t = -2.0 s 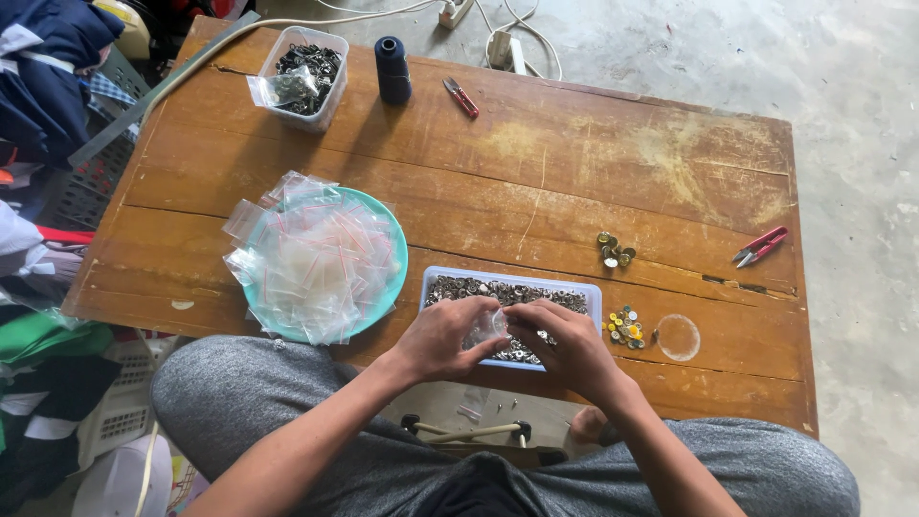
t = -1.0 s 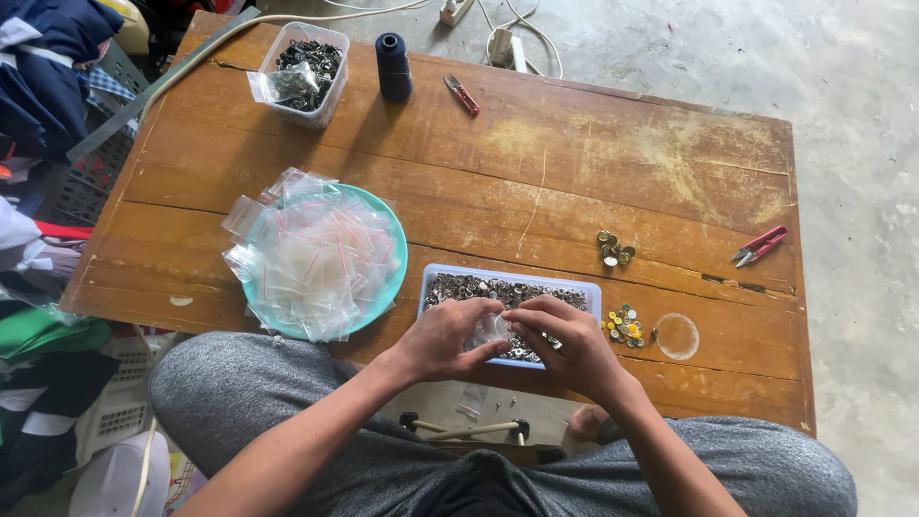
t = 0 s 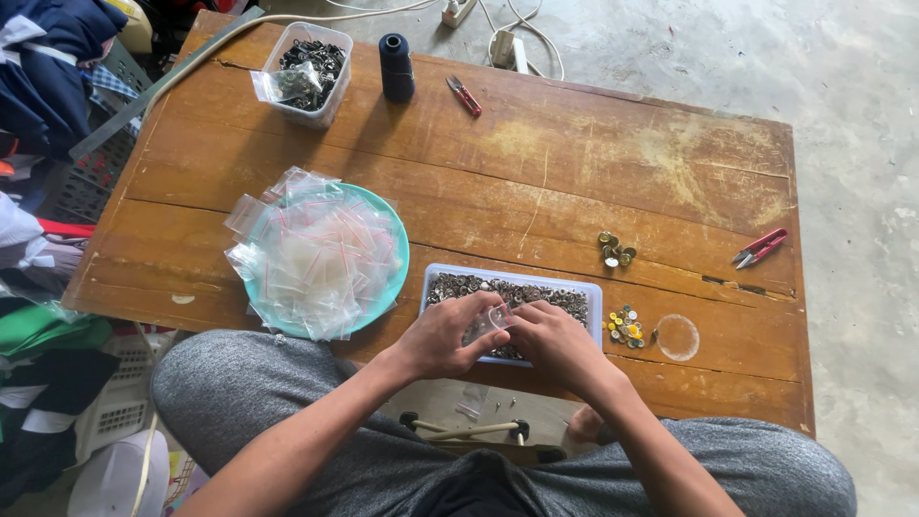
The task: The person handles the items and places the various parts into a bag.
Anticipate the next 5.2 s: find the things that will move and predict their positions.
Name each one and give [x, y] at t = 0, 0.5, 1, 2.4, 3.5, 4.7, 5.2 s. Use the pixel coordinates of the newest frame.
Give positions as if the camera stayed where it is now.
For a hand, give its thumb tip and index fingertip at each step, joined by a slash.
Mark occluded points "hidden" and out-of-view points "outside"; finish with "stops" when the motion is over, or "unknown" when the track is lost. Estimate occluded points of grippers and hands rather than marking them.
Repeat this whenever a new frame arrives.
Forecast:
small clear zip bag: [487, 323] [489, 325] [488, 325] [492, 330] [489, 327] [506, 333] [508, 331]
left hand: [510, 337]/[508, 307] [510, 338]/[506, 308] [511, 338]/[508, 308] [509, 348]/[505, 309] [503, 354]/[504, 305] [506, 351]/[507, 338] [504, 347]/[507, 333]

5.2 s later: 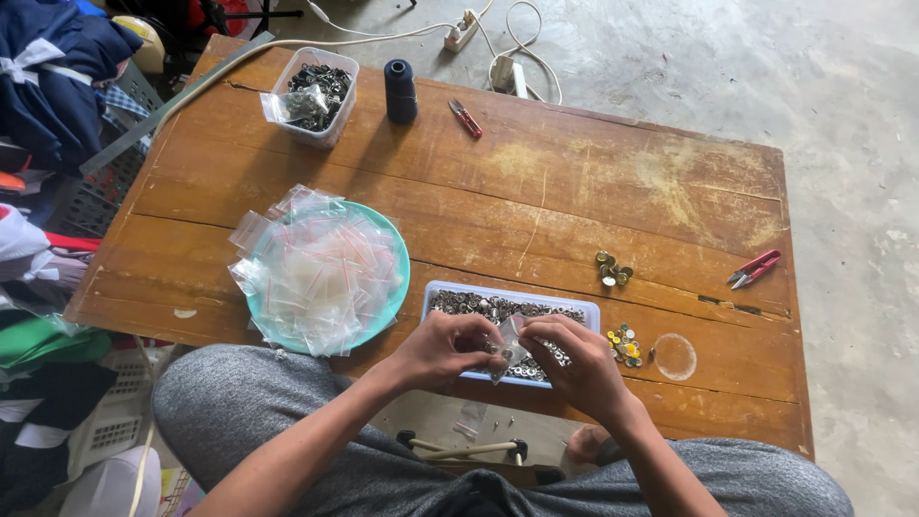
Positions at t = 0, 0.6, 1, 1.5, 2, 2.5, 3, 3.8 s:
left hand: [503, 362]/[505, 348] [503, 371]/[501, 352] [501, 386]/[508, 353] [501, 378]/[507, 358] [502, 376]/[506, 362] [502, 375]/[506, 356] [506, 378]/[511, 360] [501, 377]/[512, 366]

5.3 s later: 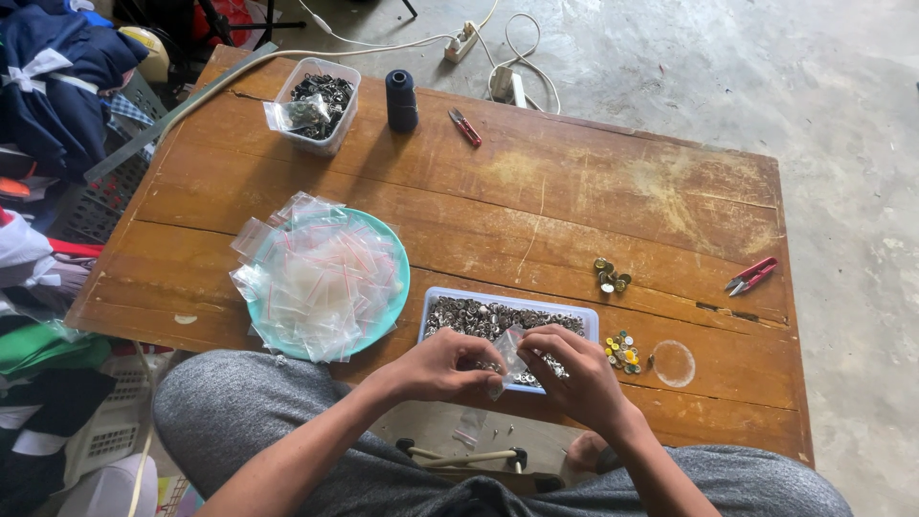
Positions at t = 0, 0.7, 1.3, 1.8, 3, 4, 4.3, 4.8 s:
small clear zip bag: [504, 358] [481, 361] [481, 350] [482, 346] [490, 358] [503, 370] [484, 362] [488, 361]
left hand: [501, 381]/[504, 376] [502, 382]/[507, 341] [507, 367]/[514, 324] [506, 368]/[503, 327] [512, 372]/[511, 339] [524, 396]/[526, 365] [505, 384]/[507, 358] [508, 386]/[509, 360]
right hand: [522, 356]/[525, 348] [499, 380]/[493, 357] [525, 340]/[513, 321] [509, 368]/[503, 351] [521, 349]/[511, 337] [535, 333]/[521, 323] [526, 341]/[526, 329] [515, 332]/[527, 334]

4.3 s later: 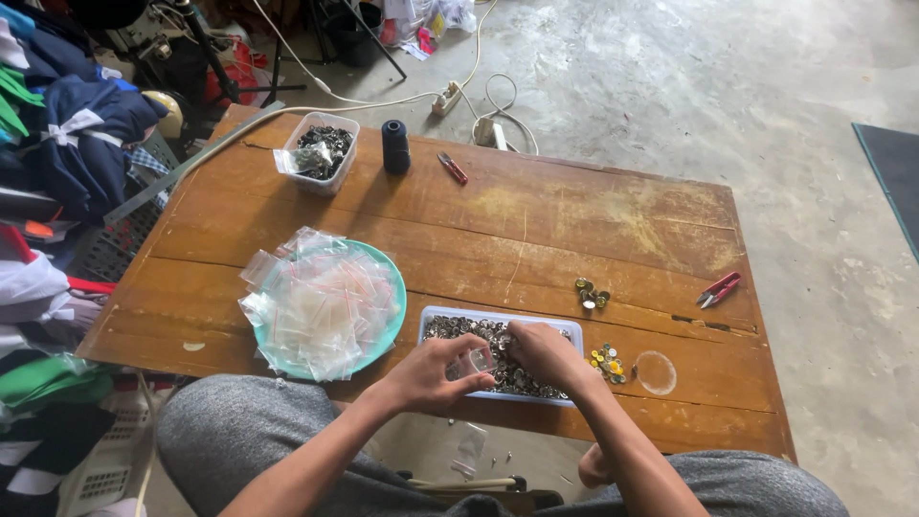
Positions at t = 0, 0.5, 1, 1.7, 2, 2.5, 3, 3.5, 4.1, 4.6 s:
left hand: [491, 384]/[493, 360] [494, 384]/[494, 362] [492, 387]/[490, 356] [492, 392]/[476, 357] [493, 389]/[478, 357] [487, 389]/[471, 361] [491, 391]/[477, 361] stops
right hand: [511, 353]/[512, 343] [500, 343]/[512, 346] [515, 353]/[508, 347] [511, 355]/[508, 347] [513, 351]/[516, 346] [514, 352]/[518, 350] [516, 357]/[512, 351] [510, 352]/[506, 347] [499, 370]/[489, 358] [498, 364]/[495, 357]

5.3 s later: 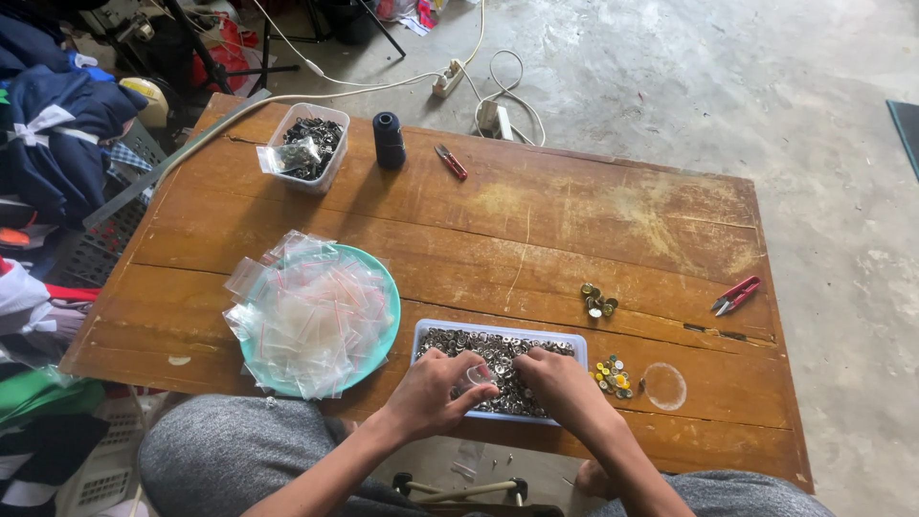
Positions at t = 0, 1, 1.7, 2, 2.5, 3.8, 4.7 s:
right hand: [530, 383]/[530, 382] [512, 364]/[508, 361] [499, 378]/[492, 374] [503, 380]/[494, 373] [520, 361]/[520, 354] [519, 371]/[517, 376] [498, 382]/[491, 376]

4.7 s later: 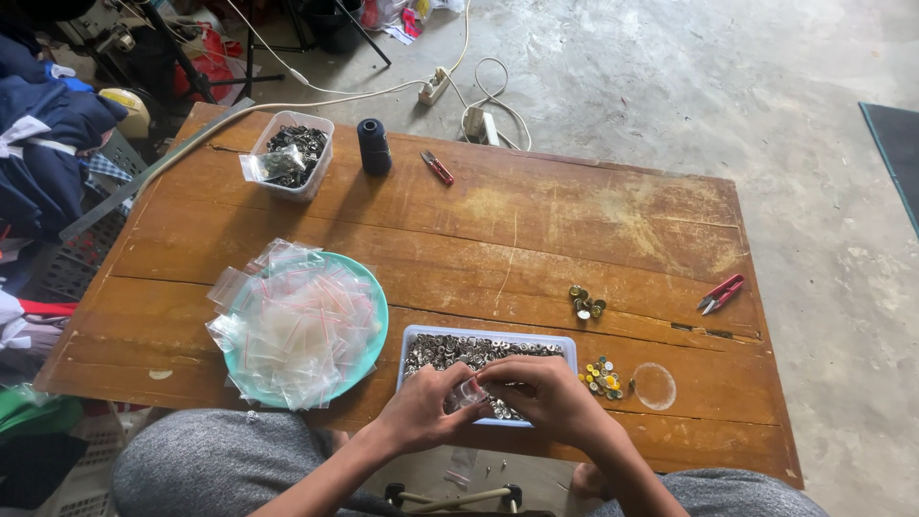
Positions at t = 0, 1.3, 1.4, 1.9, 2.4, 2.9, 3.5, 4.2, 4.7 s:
left hand: [489, 409]/[473, 396] [485, 396]/[477, 384] [484, 396]/[477, 383] [486, 396]/[479, 384] [486, 396]/[479, 385] [486, 398]/[479, 387] [486, 399]/[479, 387] [486, 400]/[478, 387] [486, 395]/[468, 371]
right hand: [486, 390]/[479, 385] [502, 373]/[490, 355] [497, 368]/[492, 353] [499, 367]/[504, 368] [492, 372]/[516, 369] [494, 365]/[508, 367] [495, 362]/[506, 363] [492, 370]/[499, 383] [498, 376]/[490, 365]

